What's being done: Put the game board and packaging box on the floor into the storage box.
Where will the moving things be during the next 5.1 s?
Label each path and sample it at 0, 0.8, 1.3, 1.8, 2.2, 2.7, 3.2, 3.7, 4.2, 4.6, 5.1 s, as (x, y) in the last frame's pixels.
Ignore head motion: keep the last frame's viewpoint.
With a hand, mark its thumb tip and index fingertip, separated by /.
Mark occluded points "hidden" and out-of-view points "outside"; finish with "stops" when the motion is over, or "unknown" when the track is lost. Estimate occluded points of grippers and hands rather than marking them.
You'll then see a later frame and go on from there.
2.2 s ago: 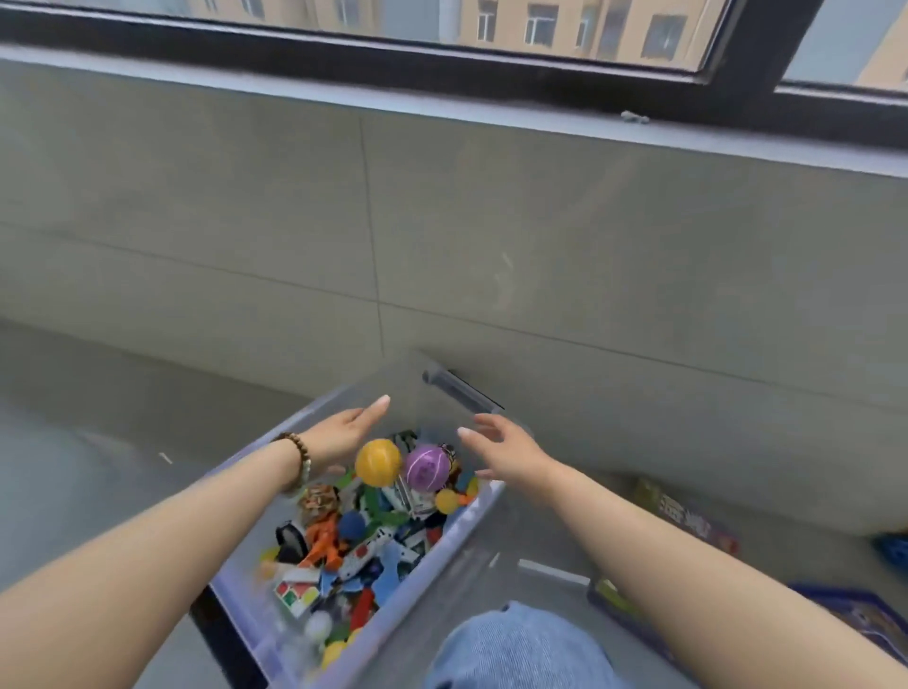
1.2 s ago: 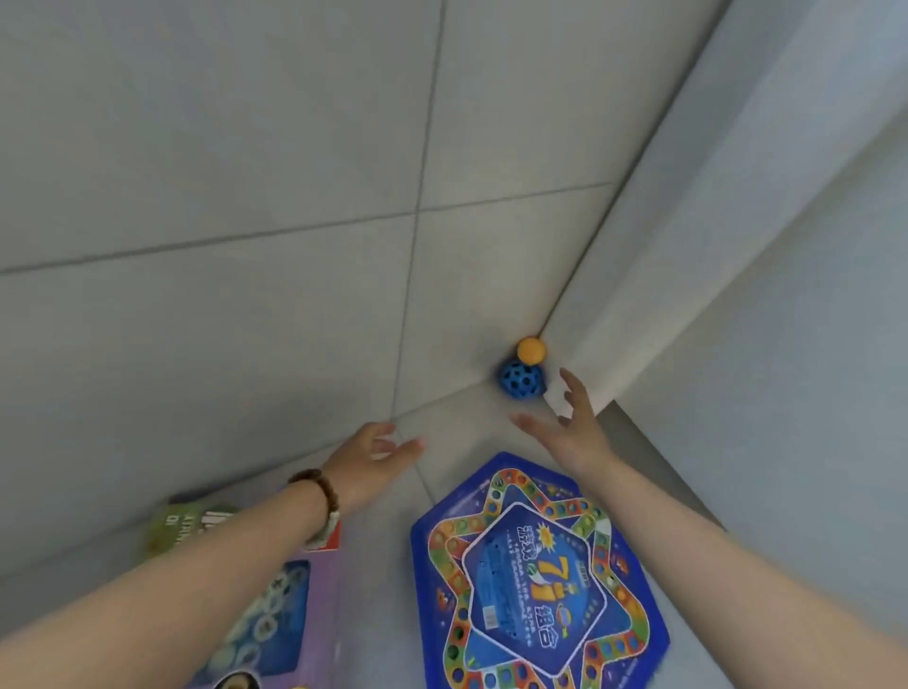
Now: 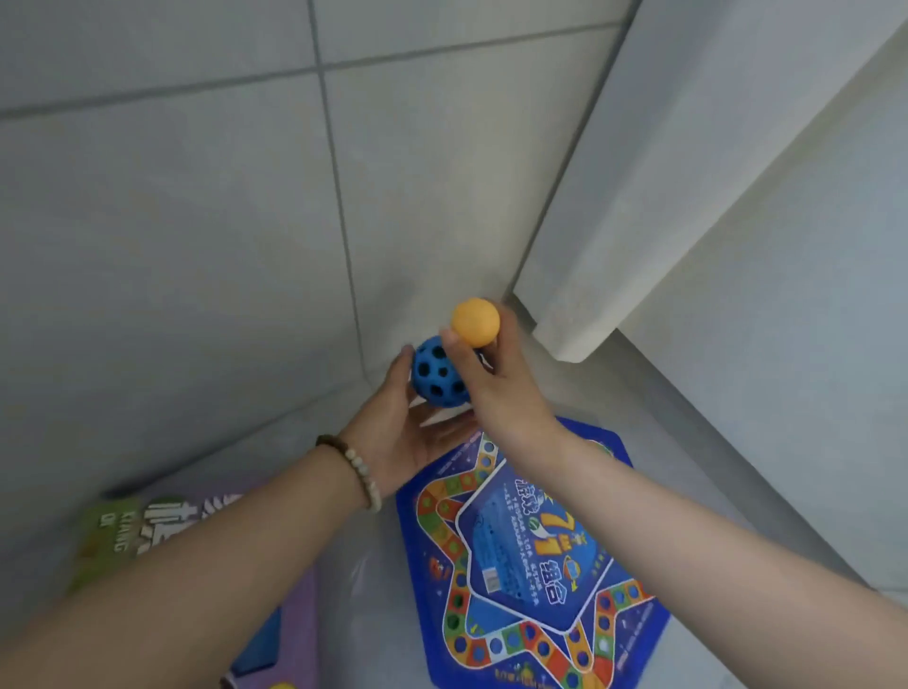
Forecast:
small orange ball: (475, 322) hidden outside stops
blue hexagonal game board: (532, 557) (532, 557) (532, 557) (532, 557) (532, 542) (451, 492) hidden hidden hidden hidden hidden

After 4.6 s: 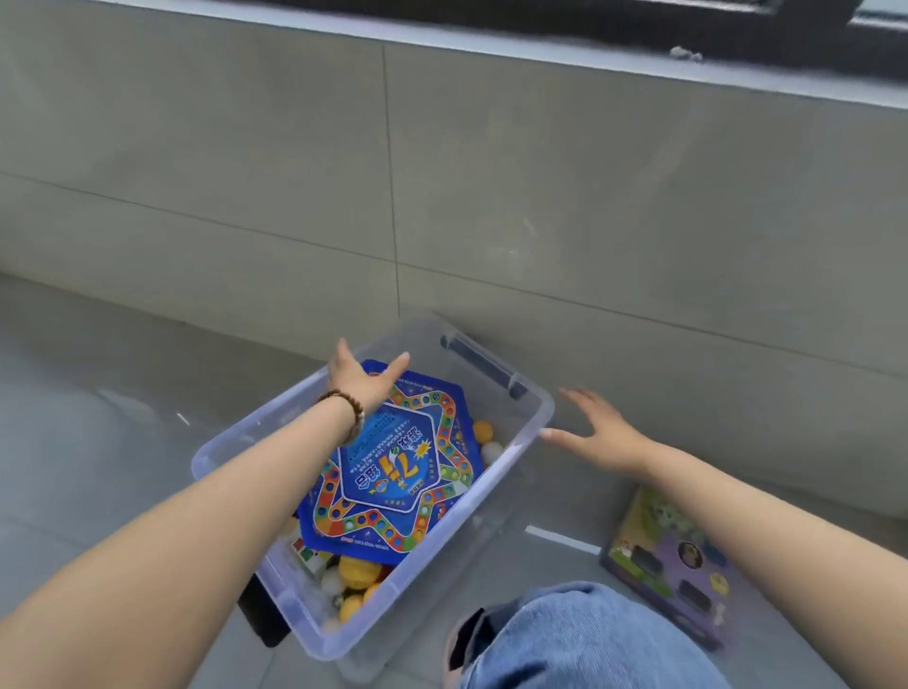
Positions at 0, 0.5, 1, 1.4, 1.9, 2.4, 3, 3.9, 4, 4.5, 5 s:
purple and green chess packaging box: (677, 557) (677, 557) (692, 535) (741, 533) (776, 407) (453, 297) (372, 438) (387, 468) stops
clear plastic storage box: (376, 483) (376, 483) (376, 483) (376, 483) (376, 483) (376, 483) (376, 483) (397, 481) (397, 483) (446, 479) (447, 479)
left hand: (406, 352)/(339, 339) (725, 461)/(654, 432) (657, 547)/(614, 535) (681, 526)/(655, 535) (662, 373)/(643, 376) (389, 298)/(385, 300) (341, 453)/(312, 438) (298, 479)/(221, 511) (286, 466)/(221, 499) (332, 442)/(289, 440) (351, 462)/(294, 476)
right hand: (539, 430)/(558, 385) (794, 520)/(820, 518) (705, 586)/(718, 584) (759, 579)/(778, 583) (727, 431)/(767, 453) (552, 298)/(622, 295) (455, 395)/(476, 394) (457, 384)/(492, 373) (463, 386)/(499, 382) (528, 438)/(572, 439) (535, 433)/(577, 433)

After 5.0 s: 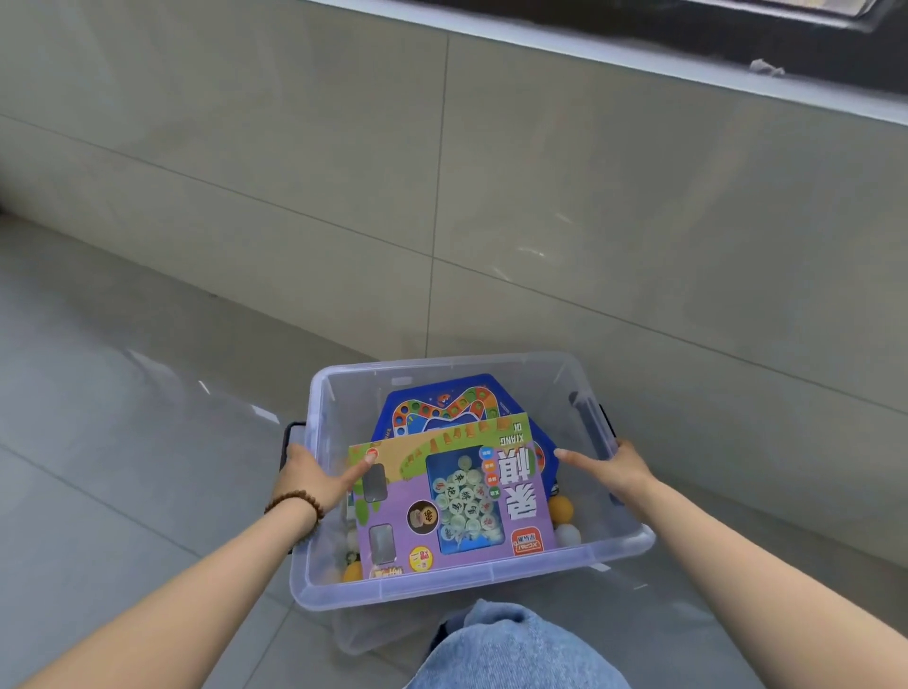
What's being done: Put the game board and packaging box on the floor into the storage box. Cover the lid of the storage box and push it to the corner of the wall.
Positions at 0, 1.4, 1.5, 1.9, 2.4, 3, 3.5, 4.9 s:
clear plastic storage box: (461, 480) outside outside outside outside stops
clear plastic lid with black handle: (390, 622) (390, 622) (390, 622) (390, 622) (390, 622) (457, 501) (480, 461) hidden
left hand: (372, 455)/(314, 462) outside/(854, 679) outside/(843, 683) outside/(787, 641) (555, 453)/(503, 409) (398, 512)/(332, 481) (393, 418)/(347, 436) outside
right hand: (559, 447)/(601, 450) outside outside outside (729, 536)/(770, 506) (538, 532)/(557, 531) (586, 474)/(584, 479) unknown

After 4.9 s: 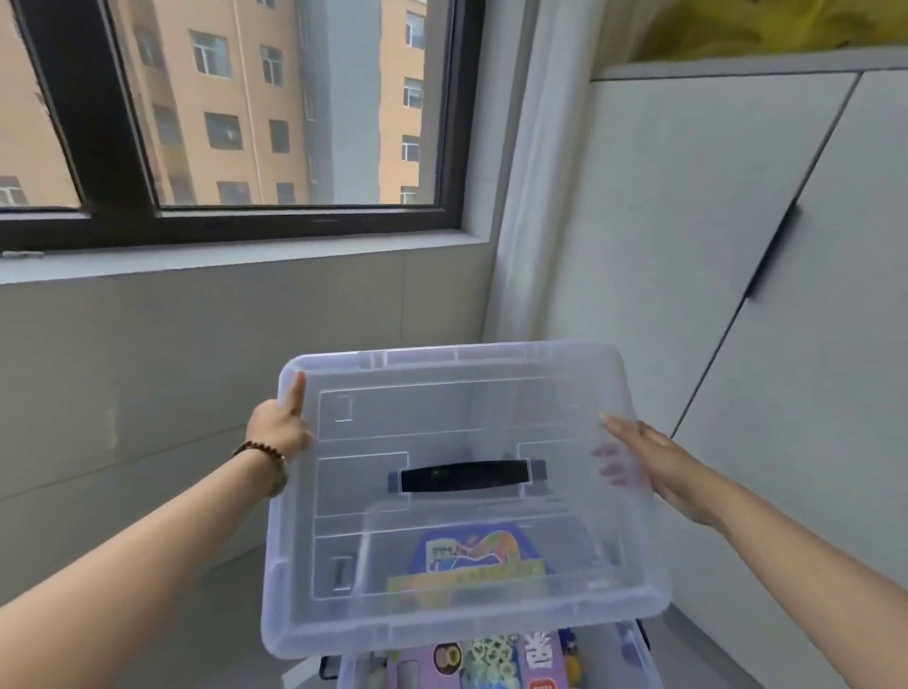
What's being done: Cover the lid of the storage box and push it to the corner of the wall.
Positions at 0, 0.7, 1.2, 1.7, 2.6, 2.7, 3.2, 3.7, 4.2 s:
clear plastic storage box: (490, 632) (490, 632) (490, 632) (490, 632) (492, 620) (493, 610) (449, 464) (442, 461) (447, 453)
clear plastic lid with black handle: (461, 490) (498, 602) (490, 603) (491, 603) (492, 599) (493, 587) (448, 444) (442, 447) (445, 440)
left hand: (305, 372)/(307, 421) (385, 544)/(371, 538) (383, 544)/(366, 533) (373, 577)/(318, 593) (387, 562)/(361, 590) (384, 537)/(356, 588) (344, 428)/(364, 464) (359, 445)/(361, 484) (434, 471)/(383, 443)
right hand: (597, 421)/(598, 429) (610, 563)/(606, 576) (602, 581)/(606, 577) (609, 595)/(616, 600) (596, 582)/(603, 593) (591, 567)/(609, 593) (522, 388)/(524, 418) (494, 397)/(498, 412) (483, 436)/(488, 423)

